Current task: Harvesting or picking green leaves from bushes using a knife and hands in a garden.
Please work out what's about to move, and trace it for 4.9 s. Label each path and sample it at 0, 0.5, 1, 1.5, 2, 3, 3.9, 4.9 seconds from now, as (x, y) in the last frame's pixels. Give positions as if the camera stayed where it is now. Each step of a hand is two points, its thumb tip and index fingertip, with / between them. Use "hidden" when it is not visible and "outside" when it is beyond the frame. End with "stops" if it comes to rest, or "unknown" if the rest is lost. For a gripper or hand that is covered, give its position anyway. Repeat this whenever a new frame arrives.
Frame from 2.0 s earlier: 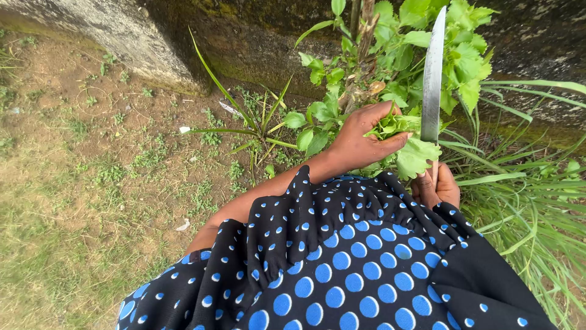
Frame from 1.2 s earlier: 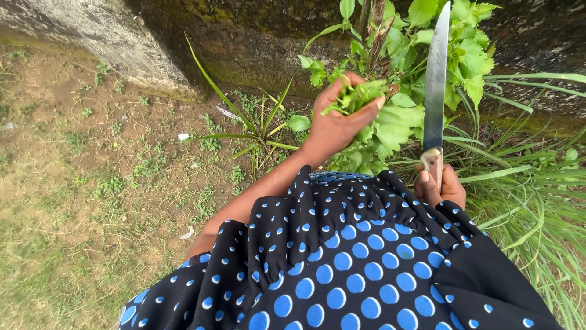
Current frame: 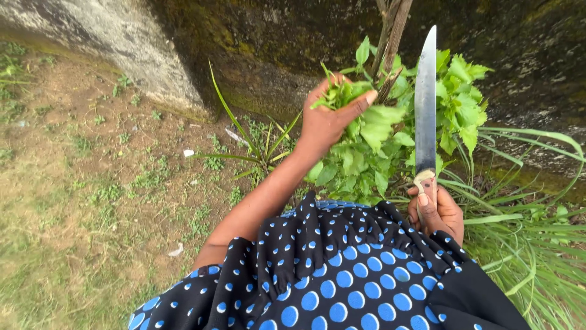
large knife with wooden handle: (426, 119) (418, 113) (412, 121) (389, 126) (387, 107) (384, 139) (401, 175) (410, 163)
bunch of green leaves: (362, 110) (350, 88) (356, 83) (356, 89) (359, 91) (362, 117) (381, 123) (378, 120)
left hand: (369, 98)/(359, 91) (350, 77)/(352, 59) (354, 75)/(353, 55) (358, 82)/(356, 70) (363, 86)/(361, 73) (365, 115)/(361, 100) (385, 123)/(393, 108) (382, 118)/(384, 101)
right hand: (423, 196)/(411, 193) (421, 188)/(410, 185) (419, 193)/(411, 189) (409, 192)/(401, 186) (389, 169)/(388, 167) (392, 187)/(385, 190) (412, 225)/(407, 221) (420, 219)/(416, 215)

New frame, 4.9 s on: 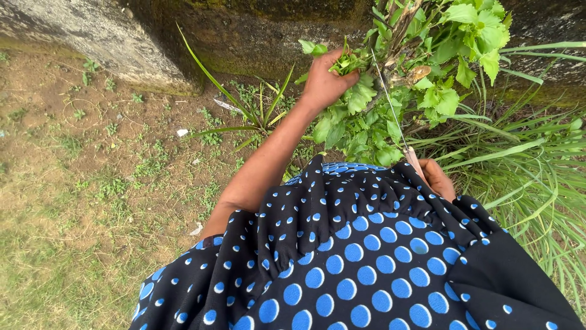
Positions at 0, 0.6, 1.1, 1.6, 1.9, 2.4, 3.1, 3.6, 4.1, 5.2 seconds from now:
large knife with wooden handle: (395, 115) (381, 89) (373, 128) (392, 150) (401, 156) (432, 125) (430, 87) (434, 91) (440, 102) (448, 89)
bunch of green leaves: (353, 78) (362, 93) (350, 106) (359, 114) (357, 115) (335, 94) (339, 77) (355, 67) (369, 70) (365, 63)
left hand: (357, 74)/(355, 55) (366, 89)/(365, 77) (355, 102)/(353, 87) (370, 109)/(360, 96) (367, 110)/(357, 99) (343, 86)/(338, 74) (342, 73)/(345, 52) (357, 64)/(377, 30) (373, 72)/(388, 48) (369, 61)/(372, 38)
right hand: (415, 169)/(410, 166) (389, 138)/(387, 142) (390, 162)/(387, 159) (411, 192)/(408, 183) (420, 198)/(419, 196) (438, 184)/(441, 182) (447, 136)/(448, 129) (453, 146)/(449, 141) (457, 158)/(449, 157) (485, 125)/(466, 128)

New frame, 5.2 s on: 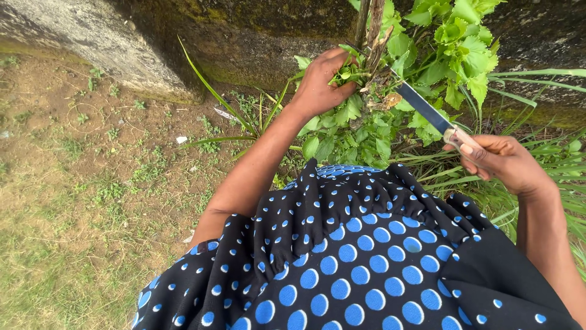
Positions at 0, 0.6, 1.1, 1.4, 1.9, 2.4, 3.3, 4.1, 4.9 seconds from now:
large knife with wooden handle: (428, 112) (406, 86) (385, 70) (370, 66) (377, 67) (423, 108) (417, 138) (424, 110) (388, 123)
bunch of green leaves: (348, 86) (344, 83) (336, 78) (323, 88) (306, 92) (329, 90) (373, 97) (390, 106) (351, 124)
left hand: (351, 84)/(354, 64) (347, 78)/(352, 62) (341, 73)/(345, 58) (323, 84)/(323, 68) (309, 78)/(303, 72) (340, 77)/(338, 70) (388, 72)/(375, 71) (407, 84)/(406, 72) (354, 104)/(350, 88)
right hand: (464, 148)/(447, 150) (444, 123)/(428, 133) (420, 107)/(409, 112) (400, 105)/(391, 112) (403, 116)/(393, 118) (438, 161)/(425, 162) (430, 184)/(428, 185) (417, 153)/(417, 160) (401, 172)/(397, 170)

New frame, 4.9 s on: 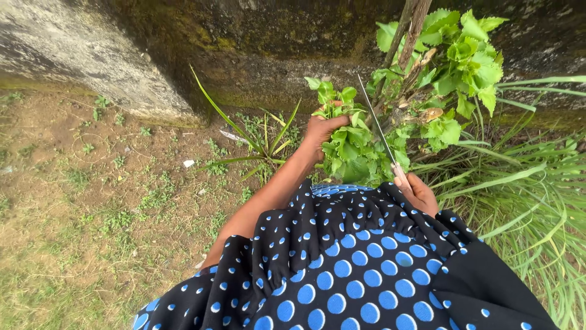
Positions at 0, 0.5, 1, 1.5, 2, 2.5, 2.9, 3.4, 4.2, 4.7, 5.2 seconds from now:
large knife with wooden handle: (382, 136) (400, 137) (470, 81) (529, 5) outside outside outside outside outside outside outside
bunch of green leaves: (346, 138) (344, 131) (364, 72) (402, 15) outside outside outside outside outside outside outside
left hand: (348, 118)/(344, 104) (343, 114)/(339, 102) (379, 48)/(365, 42) outside outside outside outside outside outside outside outside
right hand: (397, 182)/(394, 181) (410, 190)/(403, 193) (455, 164)/(449, 158) (487, 120)/(473, 114) (538, 77)/(520, 74) (572, 42)/(554, 42) outside outside outside outside outside

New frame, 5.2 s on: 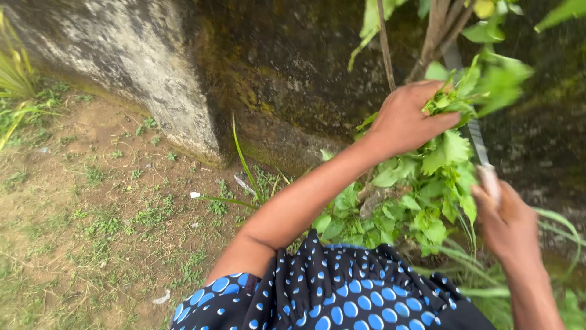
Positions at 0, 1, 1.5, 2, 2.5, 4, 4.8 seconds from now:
large knife with wooden handle: (476, 138) (449, 150) (446, 142) (419, 134) (390, 96) (418, 31) (417, 124)
bunch of green leaves: (451, 124) (348, 111) (302, 86) (281, 52) (318, 21) (343, 39) (315, 114)
left hand: (457, 118)/(459, 95) (358, 92)/(346, 93) (298, 61)/(291, 63) (281, 29)/(279, 25) (328, 2)/outside (356, 5)/outside (319, 97)/(317, 98)
right hand: (476, 190)/(480, 189) (449, 217)/(438, 219) (442, 207)/(432, 210) (419, 182)/(416, 185) (394, 141)/(403, 149) (422, 51)/(435, 44) (428, 177)/(424, 182)

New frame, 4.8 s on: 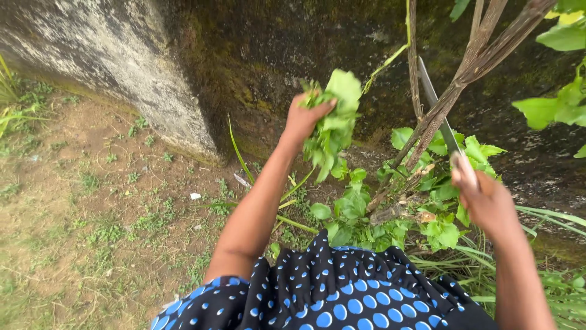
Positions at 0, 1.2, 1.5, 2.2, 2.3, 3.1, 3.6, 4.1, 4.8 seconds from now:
large knife with wooden handle: (444, 124) (387, 161) (423, 193) (373, 201) (351, 194) (291, 138) (300, 158) (284, 194) (281, 259)
bunch of green leaves: (331, 121) (283, 219) (303, 239) (257, 181) (246, 159) (215, 157) (223, 179) (220, 190) (221, 243)
left hand: (335, 103)/(332, 104) (286, 215)/(282, 206) (300, 244)/(303, 228) (266, 172)/(274, 159) (256, 147)/(263, 135) (212, 143)/(223, 129) (220, 175)/(244, 156) (214, 174)/(244, 163) (216, 251)/(249, 233)
right hand: (461, 181)/(456, 186) (313, 231)/(326, 222) (328, 248)/(349, 238) (311, 202)/(326, 209) (297, 190)/(313, 199) (236, 161)/(237, 167) (240, 186)/(246, 185) (222, 206)/(245, 200) (211, 252)/(236, 253)

